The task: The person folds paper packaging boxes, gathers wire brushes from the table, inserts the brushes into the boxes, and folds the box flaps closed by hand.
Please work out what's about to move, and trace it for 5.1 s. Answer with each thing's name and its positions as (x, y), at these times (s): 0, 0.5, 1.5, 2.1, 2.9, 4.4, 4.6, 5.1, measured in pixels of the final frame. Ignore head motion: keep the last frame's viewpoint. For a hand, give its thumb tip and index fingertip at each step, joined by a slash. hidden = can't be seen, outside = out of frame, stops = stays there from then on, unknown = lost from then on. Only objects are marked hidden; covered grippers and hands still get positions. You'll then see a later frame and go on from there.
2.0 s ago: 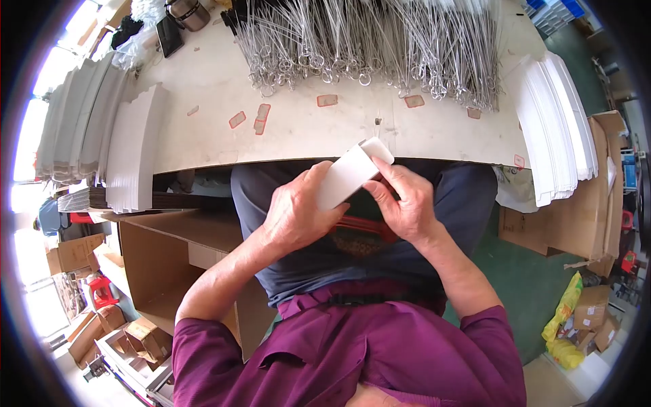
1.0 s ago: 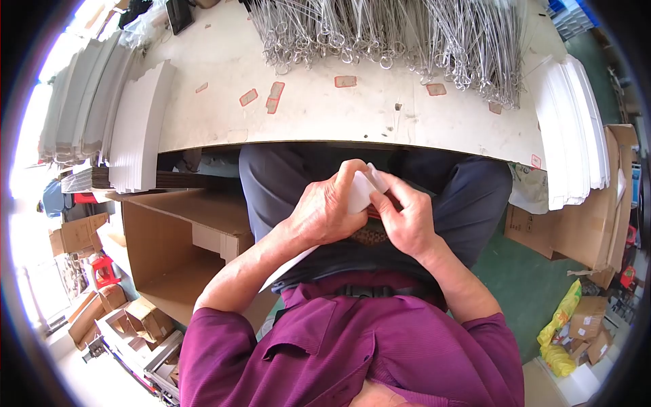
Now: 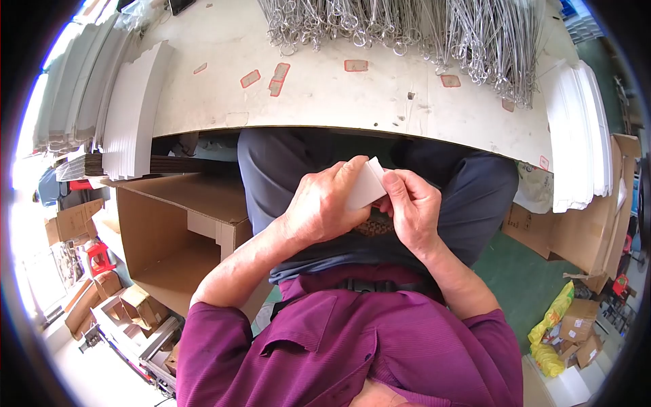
long white paper box: (361, 189) (362, 190) (358, 187) (240, 95) (244, 88) stops
bunch of wire brushes: hidden hidden hidden hidden outside (526, 55) (520, 71) (481, 20)
left hand: (359, 200)/(364, 158) (358, 202)/(363, 159) (361, 203)/(359, 157) (266, 108)/(269, 63) outside/(256, 5) (423, 110)/(417, 99) (435, 73)/(424, 66) (452, 46)/(445, 44)
right hand: (386, 174)/(377, 180) (383, 173)/(376, 182) (357, 197)/(365, 160) (373, 115)/(377, 101) (353, 86)/(355, 76) (518, 60)/(499, 54) (514, 83)/(497, 80) (485, 15)/(469, 22)

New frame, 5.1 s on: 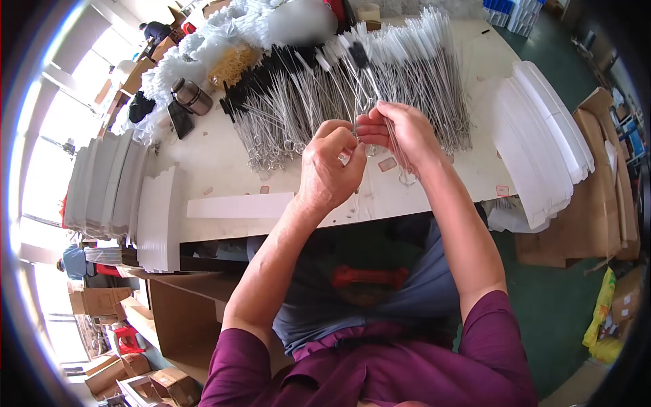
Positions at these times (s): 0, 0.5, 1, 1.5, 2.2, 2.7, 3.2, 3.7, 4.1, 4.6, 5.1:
long white paper box: (242, 207) (242, 207) (242, 207) (242, 207) (242, 207) (242, 207) (239, 214) (192, 208) (214, 214) (223, 220) (252, 225)
bunch of wire brushes: (381, 107) (395, 93) (368, 97) (339, 107) (316, 211) (331, 214) (361, 226) (337, 254) (329, 271) (335, 272) (342, 267)
left hand: (359, 147)/(352, 149) (388, 228)/(384, 225) (317, 249)/(314, 251) (177, 174)/(186, 191) (250, 160)/(254, 165) (264, 192)/(262, 188) (262, 238)/(241, 195) (190, 201)/(196, 191) (171, 190)/(183, 178) (182, 199)/(195, 186) (217, 205)/(231, 194)
right hand: (383, 100)/(372, 115) (400, 94)/(392, 111) (367, 93)/(366, 107) (346, 114)/(341, 133) (342, 225)/(334, 237) (353, 237)/(348, 245) (384, 243)/(383, 258) (373, 270)/(377, 288) (365, 287)/(373, 304) (368, 281)/(377, 299) (347, 267)/(344, 274)

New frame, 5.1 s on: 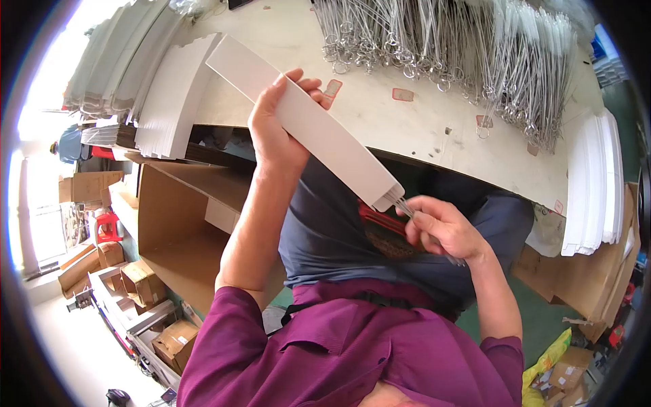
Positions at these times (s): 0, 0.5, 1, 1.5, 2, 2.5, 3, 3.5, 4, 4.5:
long white paper box: (307, 121) (351, 159) (332, 206) (341, 215) stops
bunch of wire brushes: (407, 211) (427, 202) (416, 198) (407, 203) (402, 211) (408, 214) (407, 217) (412, 221) (406, 221) (402, 222)
left hand: (277, 79)/(299, 73) (364, 245)/(373, 214) (358, 217)/(364, 181) (378, 221)/(377, 181) (369, 225)/(375, 188) (365, 229)/(378, 192) (369, 230)/(379, 193) (366, 231)/(385, 196) (363, 229)/(380, 195) (363, 230)/(380, 195)
right hand: (415, 214)/(404, 218) (398, 213)/(399, 200) (432, 193)/(439, 171) (422, 191)/(418, 187) (422, 197)/(413, 201) (433, 194)/(424, 198) (423, 202)/(429, 208) (432, 194)/(425, 203) (423, 211)/(413, 210) (417, 220)/(418, 218)

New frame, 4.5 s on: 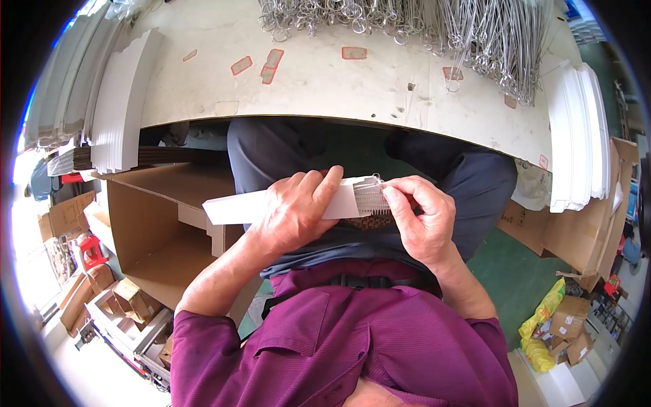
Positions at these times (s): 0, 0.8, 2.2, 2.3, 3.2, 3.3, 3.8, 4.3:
long white paper box: (287, 203) (282, 213) (338, 199) (340, 200) (344, 202) (345, 204) (343, 196) (340, 193)
bunch of wire brushes: (369, 196) (360, 186) hidden hidden hidden hidden hidden hidden
left hand: (329, 209)/(339, 168) (335, 212)/(339, 166) (353, 211)/(351, 167) (352, 212)/(347, 169) (358, 214)/(348, 176) (357, 215)/(348, 176) (351, 209)/(340, 171) (349, 205)/(336, 169)
right hand: (386, 192)/(387, 189) (363, 190)/(367, 182) (367, 192)/(363, 172) (362, 192)/(359, 178) (367, 182)/(367, 192) (367, 187)/(366, 192) (347, 200)/(353, 168) (345, 197)/(351, 164)

